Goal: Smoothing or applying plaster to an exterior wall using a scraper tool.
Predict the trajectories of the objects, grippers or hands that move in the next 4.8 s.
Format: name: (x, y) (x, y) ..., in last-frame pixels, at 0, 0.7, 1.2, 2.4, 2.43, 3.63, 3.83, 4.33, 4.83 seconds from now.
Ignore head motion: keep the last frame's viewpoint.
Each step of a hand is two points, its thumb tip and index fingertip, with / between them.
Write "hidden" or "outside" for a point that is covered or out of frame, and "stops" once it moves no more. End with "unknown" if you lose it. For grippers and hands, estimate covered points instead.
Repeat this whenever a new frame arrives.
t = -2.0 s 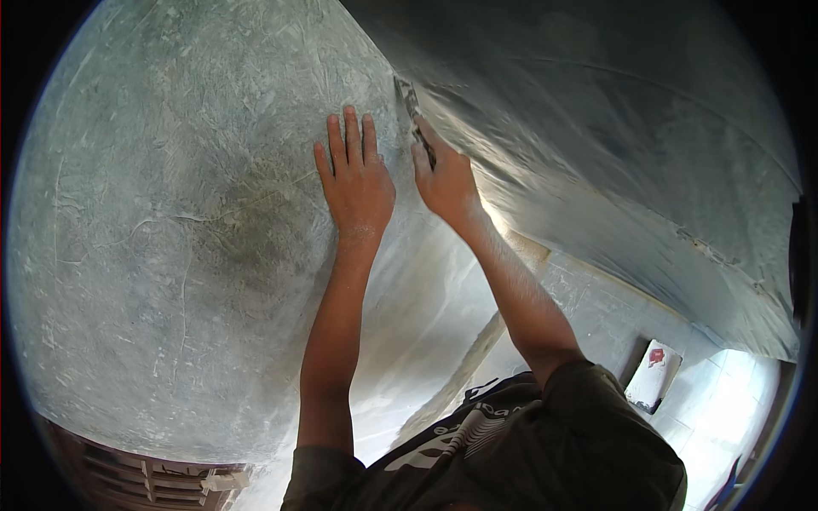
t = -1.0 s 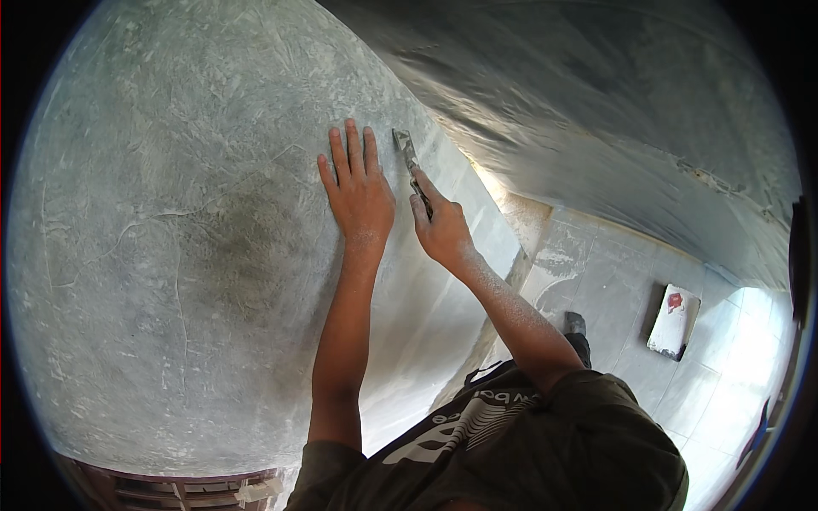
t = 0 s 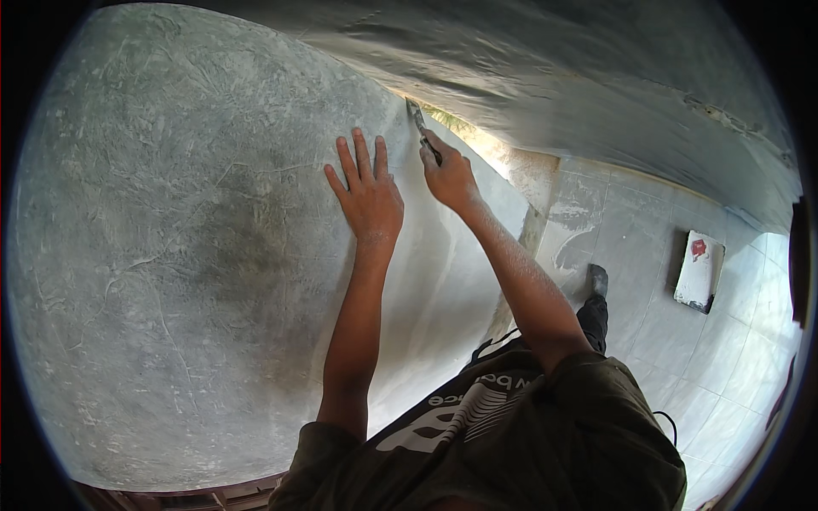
metal putty scraper with black handle: (423, 129) (419, 171) (430, 141) (424, 151) (425, 153) (434, 146) (455, 159) (426, 149) (457, 154)
right hand: (424, 152)/(426, 132) (422, 191)/(424, 172) (430, 163)/(434, 142) (440, 176)/(432, 146) (442, 176)/(435, 150) (444, 155)/(464, 165) (454, 165)/(471, 175) (439, 158)/(453, 164) (464, 161)/(486, 172)

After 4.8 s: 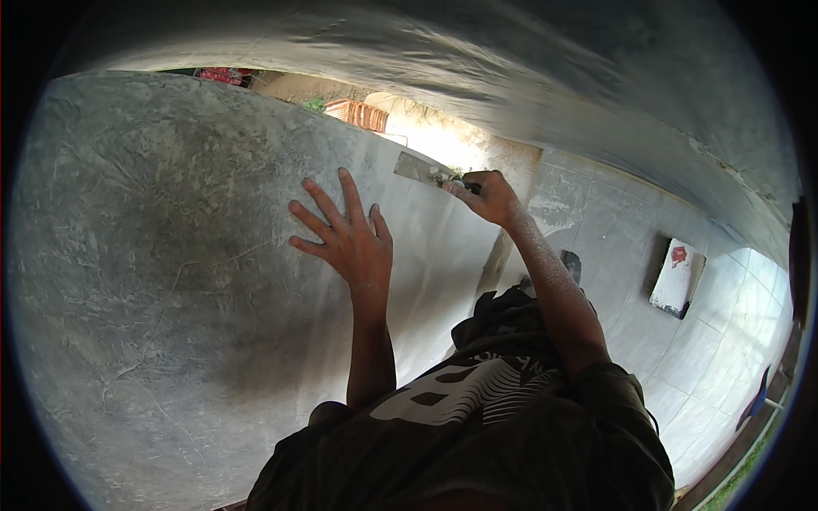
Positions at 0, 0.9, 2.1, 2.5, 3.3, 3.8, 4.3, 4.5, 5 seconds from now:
metal putty scraper with black handle: (438, 176) (455, 194) (422, 195) (416, 211) (427, 216) (419, 238) (425, 201) (415, 229) (417, 209)
left hand: (373, 211)/(344, 171) (377, 207)/(347, 168) (379, 233)/(366, 187) stops
right hand: (446, 188)/(470, 196) (453, 202)/(469, 214) (418, 222)/(429, 198) (413, 225)/(420, 200) (431, 216)/(423, 198) (423, 230)/(416, 211) (425, 209)/(425, 188) (419, 238)/(423, 213) (418, 233)/(419, 211)

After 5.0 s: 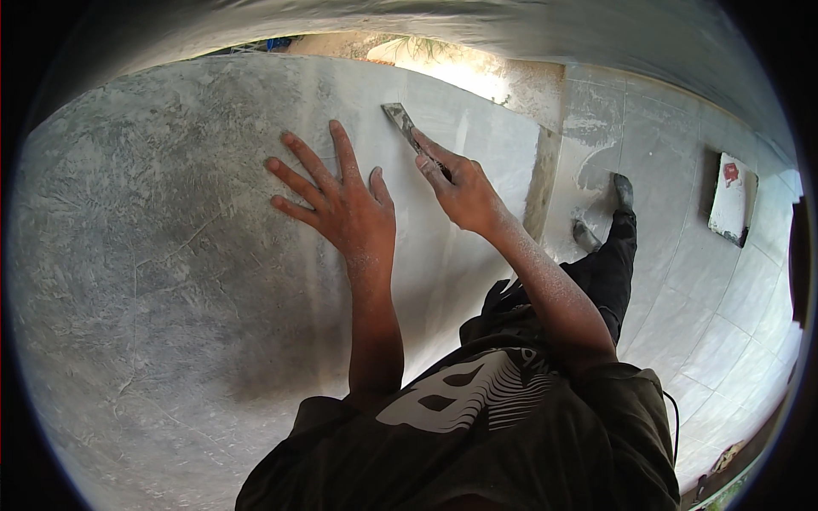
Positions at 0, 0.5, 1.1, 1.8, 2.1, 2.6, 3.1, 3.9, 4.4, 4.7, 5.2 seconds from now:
metal putty scraper with black handle: (414, 139) (414, 160) (421, 155) (415, 156) (415, 157) (417, 131) (416, 149) (412, 126) (420, 112) (403, 116) (391, 106)
right hand: (421, 166)/(420, 142) (421, 171)/(418, 145) (422, 165)/(421, 134) (420, 162)/(417, 134) (418, 169)/(418, 139) (421, 158)/(423, 137) (423, 160)/(422, 131) (420, 150)/(416, 126) (425, 139)/(425, 116) (417, 146)/(412, 114) (411, 126)/(393, 92)

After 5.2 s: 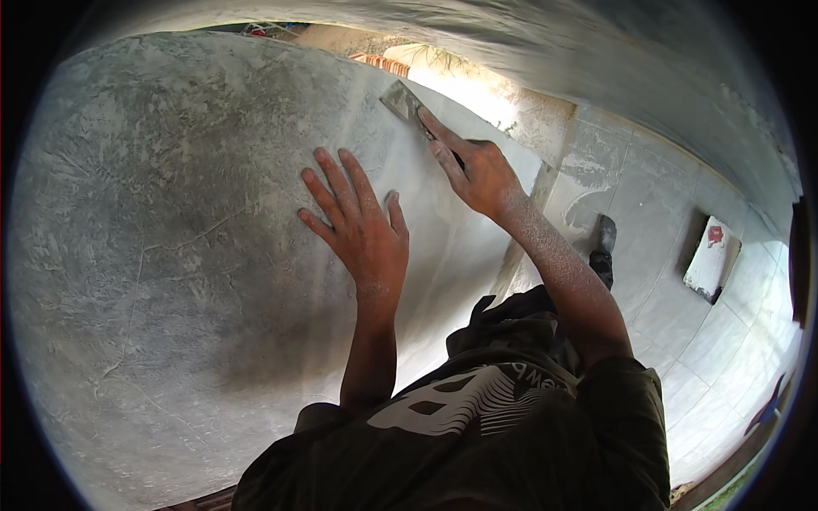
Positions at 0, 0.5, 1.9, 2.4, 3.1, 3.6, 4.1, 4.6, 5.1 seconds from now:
metal putty scraper with black handle: (423, 125) (420, 112) (409, 121) (413, 149) (292, 166) (284, 192) (278, 225) (341, 246) (342, 292)
left hand: (391, 197)/(346, 153) (360, 168)/(302, 137) (320, 179)/(263, 173) (337, 221)/(285, 218) (301, 211)/(250, 225) (284, 246)/(236, 260) (290, 278)/(246, 291) unknown
right hand: (438, 149)/(427, 112) (431, 132)/(409, 97) (421, 131)/(391, 101) (426, 165)/(401, 134) (327, 182)/(277, 157) (317, 204)/(277, 182) (309, 235)/(259, 208) (367, 265)/(369, 248) (364, 305)/(363, 289)

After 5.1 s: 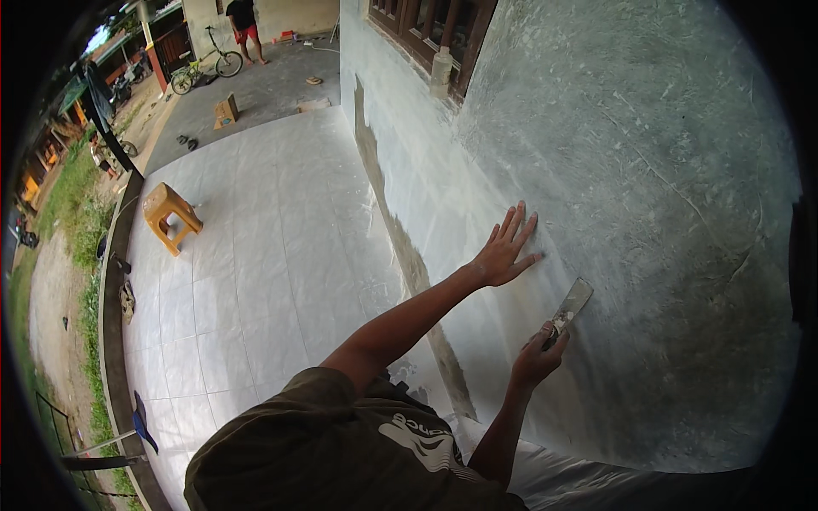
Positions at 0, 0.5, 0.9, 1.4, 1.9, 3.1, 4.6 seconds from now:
metal putty scraper with black handle: (564, 317) (557, 294) (542, 292) (540, 269) (531, 231) (550, 139) (524, 139)
left hand: (539, 259)/(534, 213) (528, 240)/(522, 198) (531, 231)/(536, 189) (530, 224)/(543, 190) (517, 194)/(530, 163) (508, 135)/(518, 97) unknown
right hand: (545, 325)/(551, 325) (542, 303)/(547, 308) (526, 295)/(522, 306) (523, 272)/(519, 281) (512, 236)/(508, 245) (540, 139)/(525, 152) (530, 134)/(513, 144)

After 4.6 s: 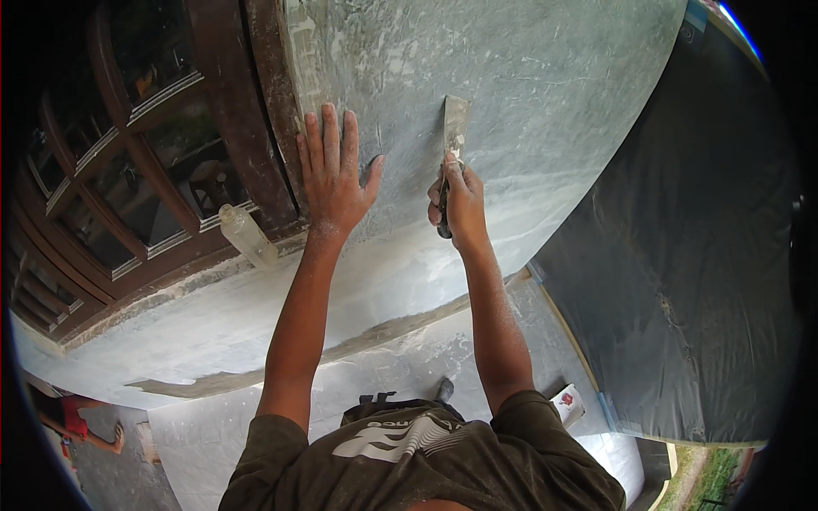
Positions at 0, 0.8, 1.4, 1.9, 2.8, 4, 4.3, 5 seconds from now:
metal putty scraper with black handle: (451, 158) (429, 133) (412, 154) (417, 122) (411, 147) (408, 146) (407, 123) (419, 146)
right hand: (453, 149)/(444, 172) (428, 131)/(419, 159) (407, 143)/(405, 170) (415, 119)/(407, 148) (406, 141)/(400, 169) (408, 131)/(400, 161) (407, 119)/(399, 148) (418, 138)/(409, 163)

